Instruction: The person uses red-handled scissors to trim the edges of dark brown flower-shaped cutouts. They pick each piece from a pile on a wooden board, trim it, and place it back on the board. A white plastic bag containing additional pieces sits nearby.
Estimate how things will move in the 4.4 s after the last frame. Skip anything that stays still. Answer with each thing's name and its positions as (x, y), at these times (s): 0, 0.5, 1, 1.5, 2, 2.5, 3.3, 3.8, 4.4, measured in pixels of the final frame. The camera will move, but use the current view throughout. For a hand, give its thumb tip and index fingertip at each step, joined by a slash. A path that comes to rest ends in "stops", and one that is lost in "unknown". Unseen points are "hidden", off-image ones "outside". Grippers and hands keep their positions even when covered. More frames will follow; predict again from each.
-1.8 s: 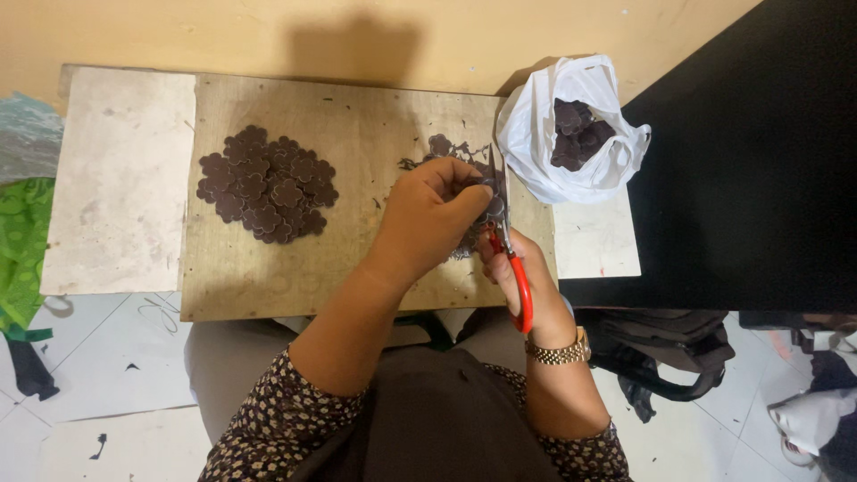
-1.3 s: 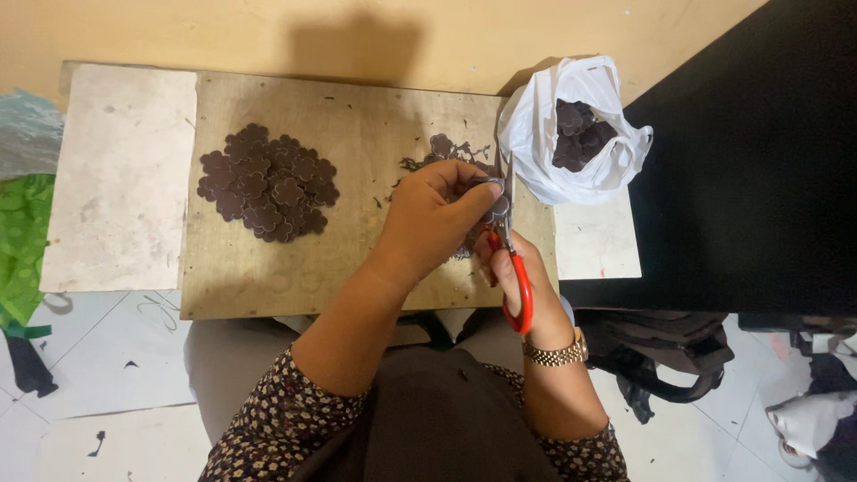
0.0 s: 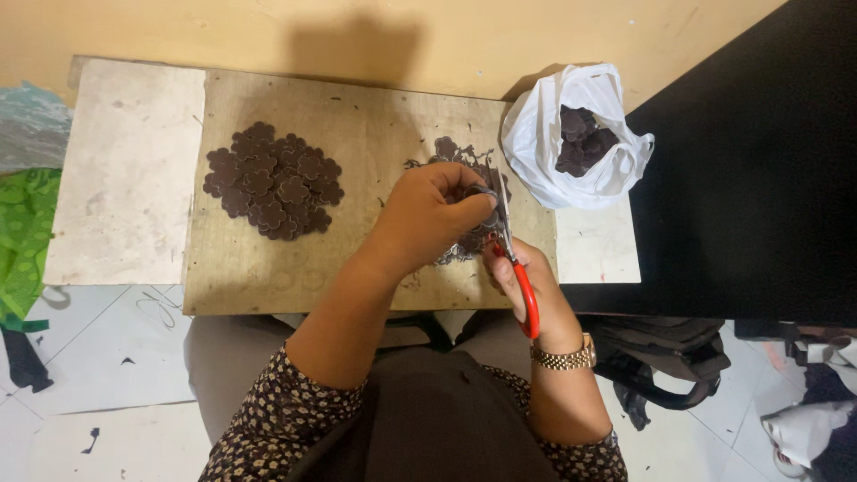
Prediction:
dark brown flower-shaped cutout: (485, 205) (487, 182) (491, 184) (488, 177) (486, 181) (484, 176) (482, 181) stops
left hand: (488, 200)/(483, 203) (498, 188)/(500, 184) (502, 188)/(500, 194) (494, 182)/(497, 182) (493, 186)/(498, 180) (495, 182)/(497, 178) (492, 193)/(493, 194) (488, 195)/(485, 195) (486, 195)/(484, 195)
right hand: (498, 260)/(494, 275) (505, 248)/(491, 263) (504, 244)/(483, 256) (498, 245)/(486, 262) (499, 244)/(486, 259) (494, 245)/(484, 262) (498, 250)/(486, 262) (499, 258)/(485, 264) (500, 252)/(491, 269)

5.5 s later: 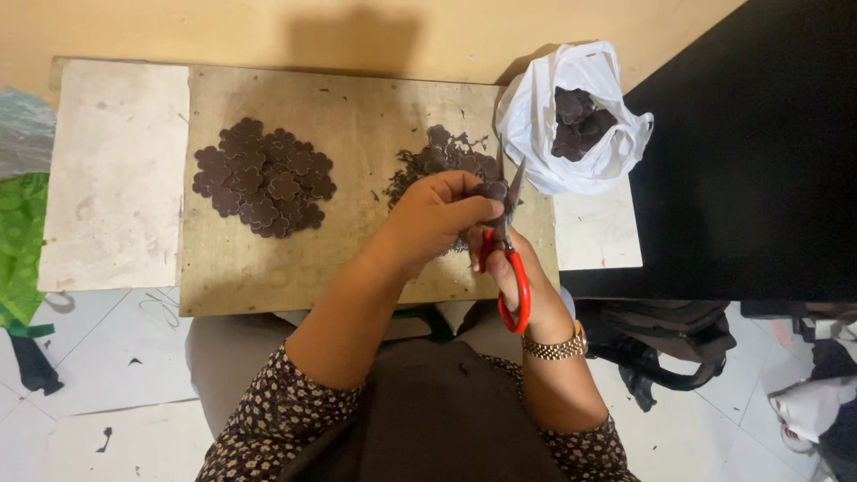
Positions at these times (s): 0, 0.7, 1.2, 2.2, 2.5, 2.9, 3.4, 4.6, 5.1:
red-handled scissors: (502, 237) (506, 231) (501, 230) (499, 228) (497, 226) (496, 225) stops
dark brown flower-shaped cutout: (493, 199) (491, 191) (491, 193) (486, 190) (481, 185) (480, 185) (476, 186) (458, 175) (460, 177)
left hand: (495, 209)/(490, 210) (489, 195)/(485, 196) (492, 193)/(487, 195) (488, 192)/(481, 195) (479, 179)/(480, 184) (482, 177)/(478, 186) (477, 177)/(476, 182) (470, 180)/(471, 179) (469, 184)/(472, 182)
right hand: (499, 255)/(466, 235) (502, 243)/(481, 255) (503, 248)/(475, 254) (494, 235)/(467, 239) (492, 240)/(474, 249) (490, 239)/(472, 247) (484, 236)/(471, 252) stops

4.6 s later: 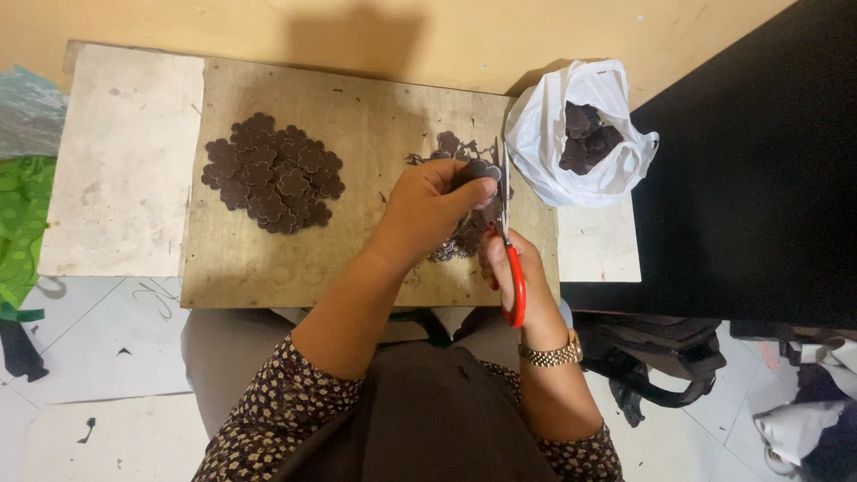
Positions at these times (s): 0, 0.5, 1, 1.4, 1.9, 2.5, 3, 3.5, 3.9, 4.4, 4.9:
red-handled scissors: (503, 233) (506, 236) (505, 234) (500, 233) (500, 229) (522, 179) (528, 181) (515, 249) (500, 247) (495, 236) (492, 238)
dark brown flower-shaped cutout: (479, 181) (481, 183) (477, 177) (471, 173) (463, 167) (459, 151) (472, 170) (485, 185) (469, 189) stops
left hand: (491, 186)/(492, 186) (490, 190)/(491, 189) (485, 186)/(488, 186) (481, 182)/(485, 186) (471, 172)/(478, 169) (469, 157)/(470, 152) (478, 177)/(478, 172) (490, 201)/(491, 186) (478, 203)/(467, 139) (475, 195)/(457, 125) (477, 202)/(459, 136)
right hand: (495, 239)/(484, 259) (499, 241)/(488, 263) (495, 240)/(486, 263) (488, 240)/(484, 263) (480, 237)/(483, 243) (531, 190)/(539, 170) (538, 197)/(552, 174) (499, 263)/(479, 245) (487, 266)/(469, 252) (488, 252)/(469, 251) (485, 255)/(463, 252)

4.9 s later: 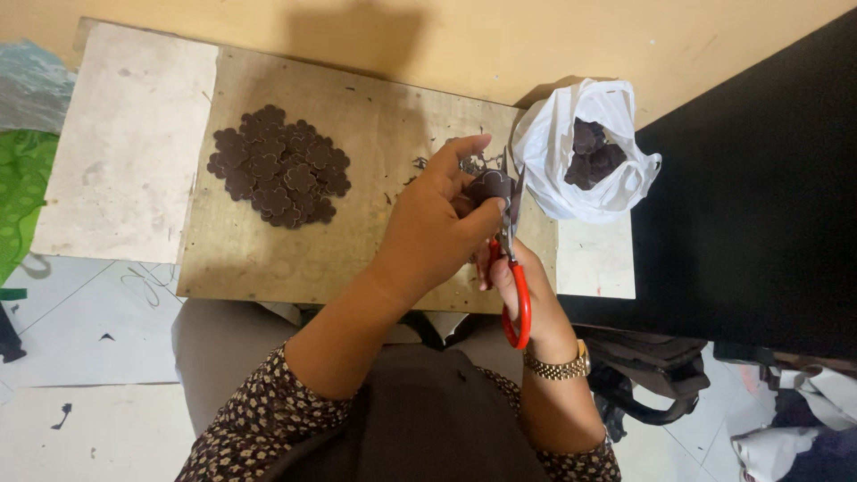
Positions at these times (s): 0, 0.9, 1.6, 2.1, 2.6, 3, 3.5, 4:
red-handled scissors: (508, 246) (516, 256) (509, 253) (510, 254) (518, 262) (513, 259) stops
dark brown flower-shaped cutout: (491, 190) (498, 196) (502, 196) (503, 195) (509, 202) (504, 205) stops
left hand: (498, 209)/(483, 144) (498, 215)/(490, 150) (502, 211)/(492, 152) (501, 213)/(492, 160) (506, 216)/(504, 205) stops
right hand: (501, 263)/(475, 258) (511, 270)/(495, 277) (506, 269)/(484, 269) (504, 269)/(485, 271) (521, 283)/(487, 281) (513, 273)/(480, 267) (512, 274)/(478, 279) (510, 270)/(474, 255)

